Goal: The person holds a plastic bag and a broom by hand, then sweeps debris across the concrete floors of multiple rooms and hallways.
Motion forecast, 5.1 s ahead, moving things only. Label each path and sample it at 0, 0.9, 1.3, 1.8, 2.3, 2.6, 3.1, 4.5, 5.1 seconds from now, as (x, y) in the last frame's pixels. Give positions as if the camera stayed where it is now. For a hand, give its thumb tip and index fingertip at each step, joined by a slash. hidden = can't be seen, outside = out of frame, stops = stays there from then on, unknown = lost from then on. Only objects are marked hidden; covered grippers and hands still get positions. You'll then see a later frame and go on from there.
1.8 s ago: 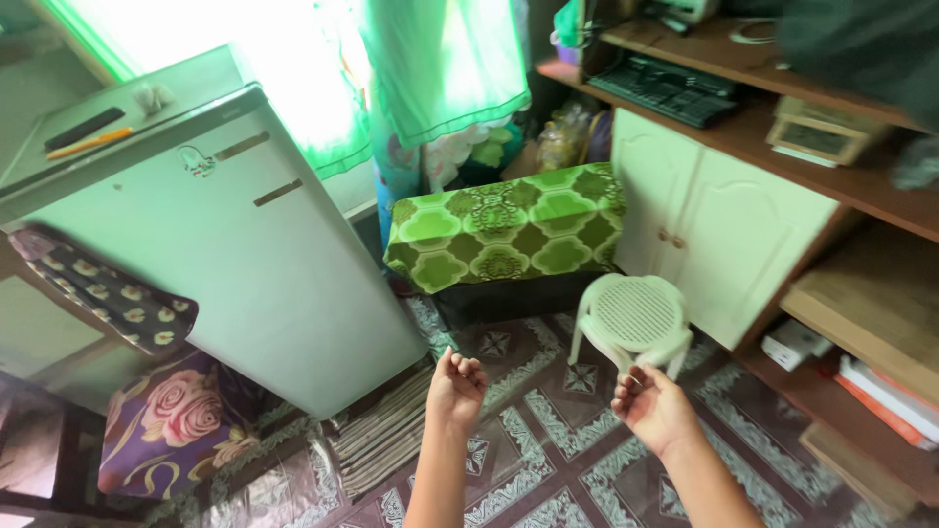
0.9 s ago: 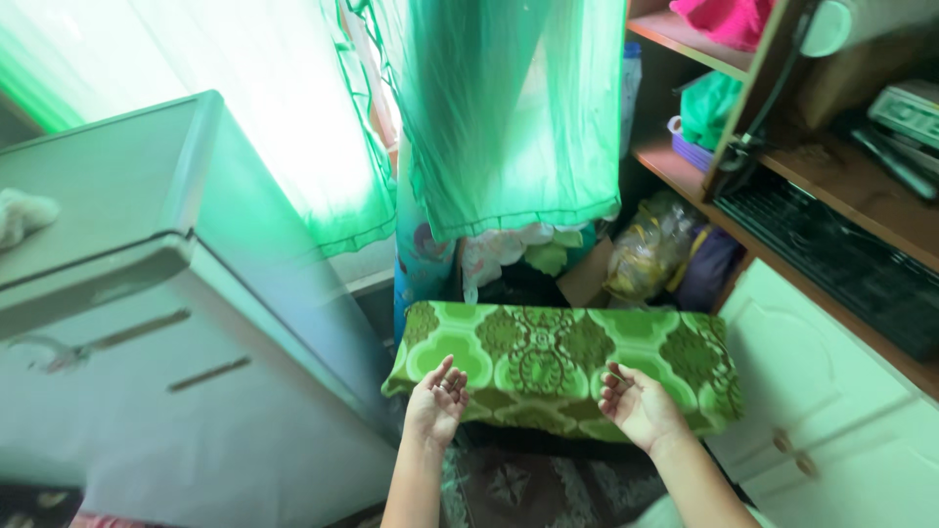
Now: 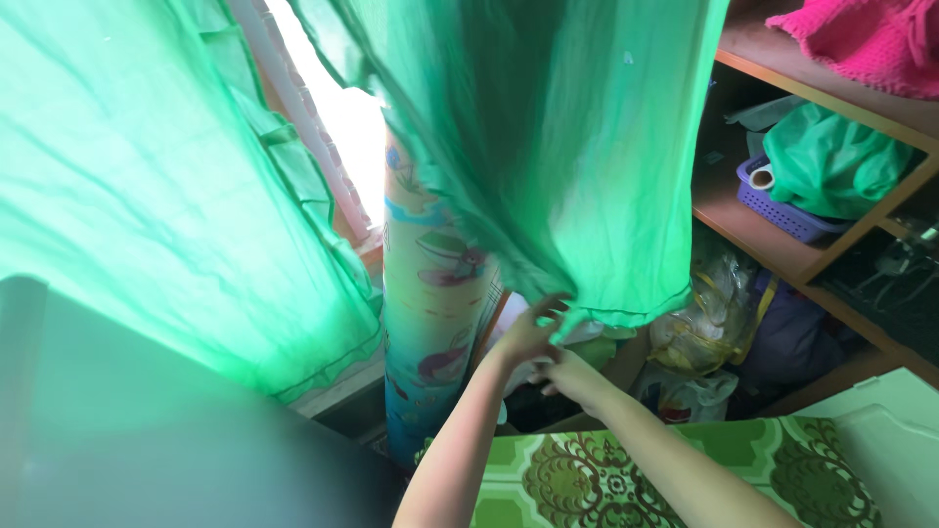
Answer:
rolled cartoon-print mat: (437, 293) (355, 291) (355, 280) (403, 246) (417, 243) (399, 253) (375, 267) hidden hidden
green curtain: (565, 147) (493, 190) (493, 190) (493, 190) (493, 190) (493, 190) (493, 190) hidden hidden
left hand: (560, 329)/(565, 300) (436, 328)/(428, 279) (417, 333)/(416, 290) (410, 328)/(409, 281) (413, 331)/(415, 285) (412, 328)/(410, 280) (435, 340)/(421, 299) outside unknown
right hand: (538, 368)/(535, 358) (494, 320)/(489, 317) (458, 350)/(453, 341) (483, 312)/(483, 303) (460, 295)/(461, 290) (442, 287)/(443, 284) (469, 357)/(467, 358) unknown

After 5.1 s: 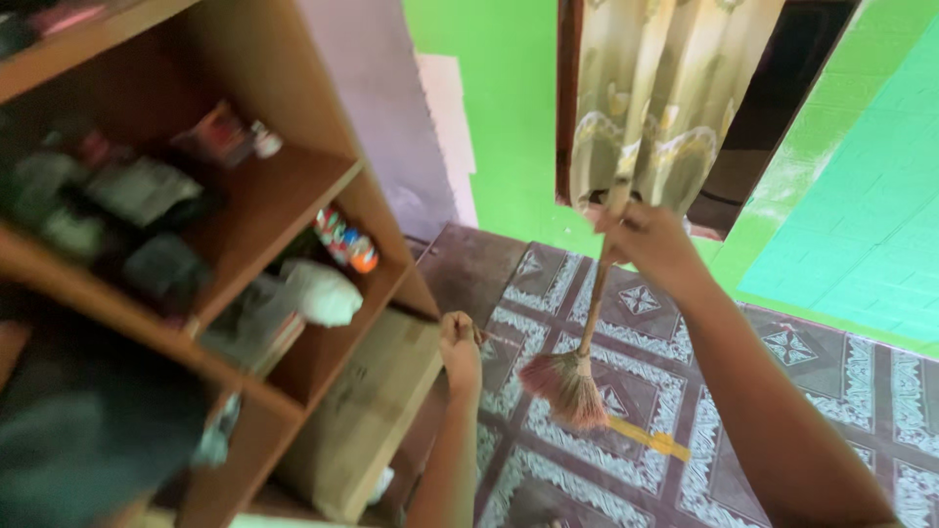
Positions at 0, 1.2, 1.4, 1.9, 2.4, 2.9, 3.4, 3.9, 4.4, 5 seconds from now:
broom with pink bristles: (591, 323) (430, 92) (391, 83) (334, 84) (287, 85) (285, 118) (271, 128) (248, 122) (267, 116) (278, 111)
left hand: (465, 317)/(472, 327) (383, 164)/(393, 170) (361, 132)/(361, 138) (311, 89)/(313, 93) (271, 105)/(275, 109) (260, 132)/(264, 134) (263, 144)/(267, 144) (255, 152)/(260, 153) (271, 146)/(276, 148) (300, 152)/(302, 156)
right hand: (597, 221)/(602, 233) (424, 70)/(416, 81) (391, 57)/(386, 73) (341, 74)/(344, 81) (307, 80)/(307, 86) (295, 108)/(297, 113) (281, 120)/(282, 125) (263, 116)/(262, 121) (279, 112)/(279, 117) (293, 111)/(292, 116)

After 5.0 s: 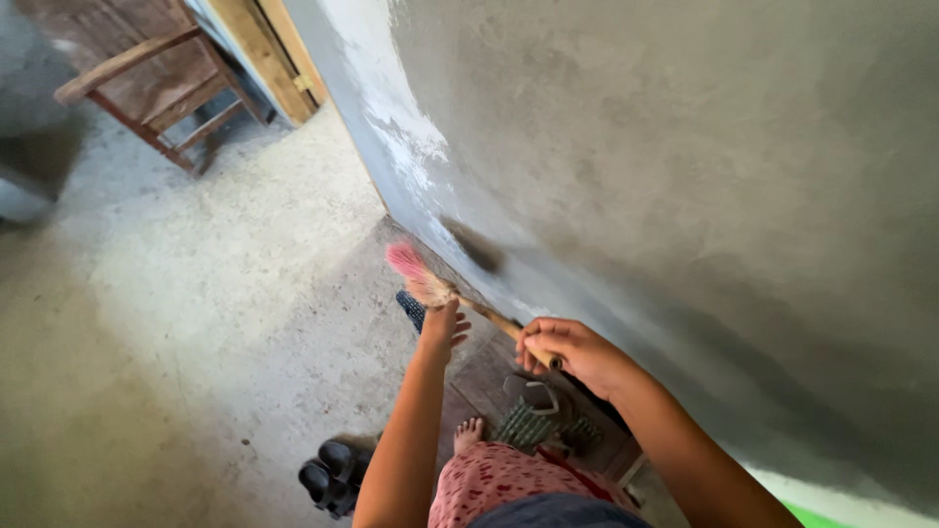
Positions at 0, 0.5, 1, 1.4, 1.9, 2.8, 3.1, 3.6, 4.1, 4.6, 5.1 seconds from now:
broom with pink bristles: (472, 304) (491, 312) (430, 299) (355, 276) (291, 224) (253, 70) (274, 20) outside outside outside outside
left hand: (456, 301)/(456, 303) (506, 312)/(513, 311) (463, 304)/(466, 307) (339, 309)/(342, 307) (197, 319)/(205, 315) (169, 92)/(179, 94) (185, 22)/(192, 25) outside outside outside outside
right hand: (532, 341)/(523, 352) (624, 394)/(609, 395) (570, 385)/(552, 361) (450, 321)/(442, 315) (360, 251)/(359, 252) (274, 97)/(278, 97) (274, 47)/(274, 46) outside outside outside outside

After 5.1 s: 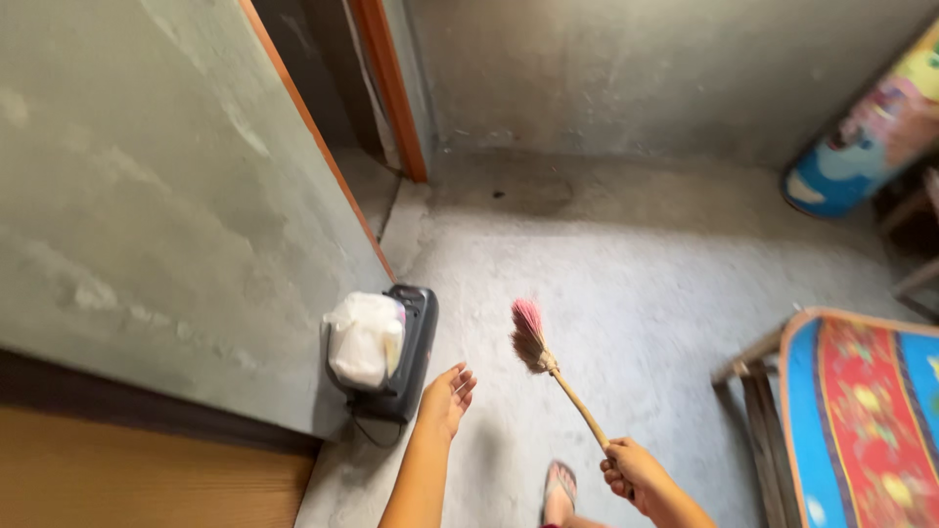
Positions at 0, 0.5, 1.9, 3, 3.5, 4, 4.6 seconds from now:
broom with pink bristles: (559, 378) (499, 223) (366, 81) (286, 79) (291, 127) (318, 82) (299, 108)
orange-red door with metal knob: hidden hidden (141, 24) (57, 46) (90, 51) (106, 47) (113, 53)
left hand: (455, 371)/(464, 366) (420, 236)/(427, 234) (263, 58)/(249, 65) (196, 63)/(191, 76) (194, 58)/(190, 69) stops
right hand: (609, 445)/(605, 445) (545, 262)/(543, 266) (404, 83)/(404, 87) (308, 80)/(309, 80) (318, 116)/(321, 112) (327, 88)/(329, 90) (314, 104)/(314, 104)

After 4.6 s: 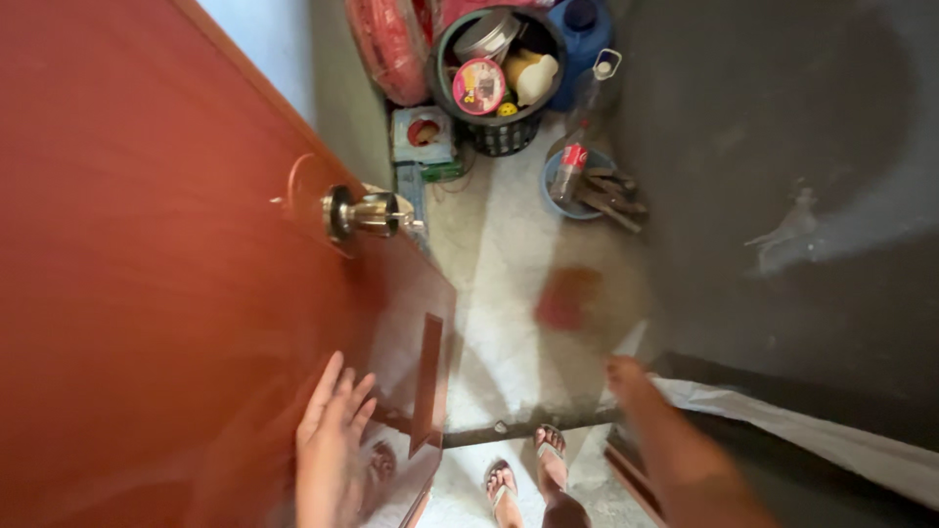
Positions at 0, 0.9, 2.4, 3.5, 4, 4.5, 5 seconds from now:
broom with pink bristles: (580, 320) (567, 266) outside outside outside outside outside
orange-red door with metal knob: (191, 286) (197, 271) outside outside hidden hidden hidden
left hand: (343, 389)/(341, 359) (357, 389)/(344, 357) outside outside outside outside outside
right hand: (599, 347)/(598, 350) (593, 292)/(596, 298) outside outside outside outside outside

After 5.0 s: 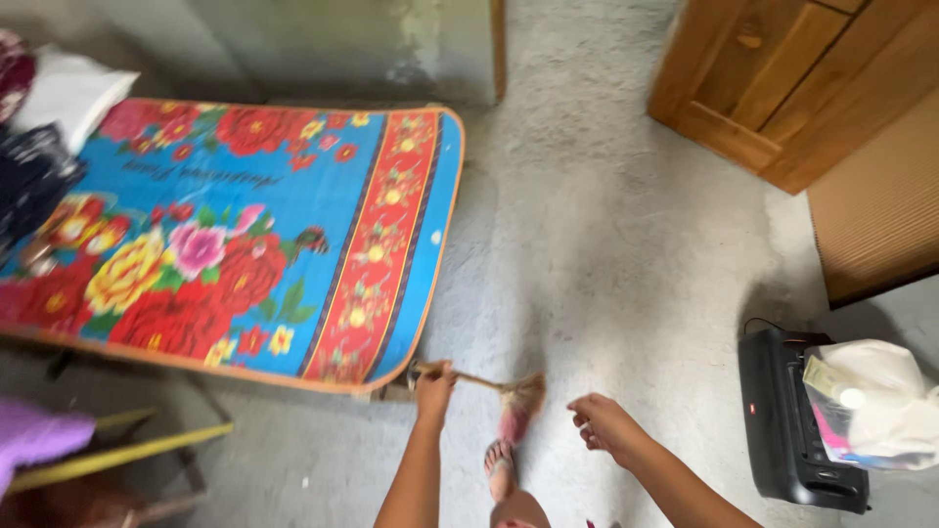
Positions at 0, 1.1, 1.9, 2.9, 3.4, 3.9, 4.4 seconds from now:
broom with pink bristles: (491, 386) (450, 390) (450, 390) hidden hidden hidden hidden
filled white plastic bag: (871, 403) (871, 403) (870, 395) (710, 31) outside outside outside
left hand: (450, 360)/(453, 360) (672, 287)/(677, 293) (763, 260)/(763, 272) (619, 64)/(624, 83) outside outside outside
right hand: (572, 405)/(572, 411) (837, 404)/(853, 399) (894, 399)/(898, 397) (770, 10)/(790, 7) outside outside outside

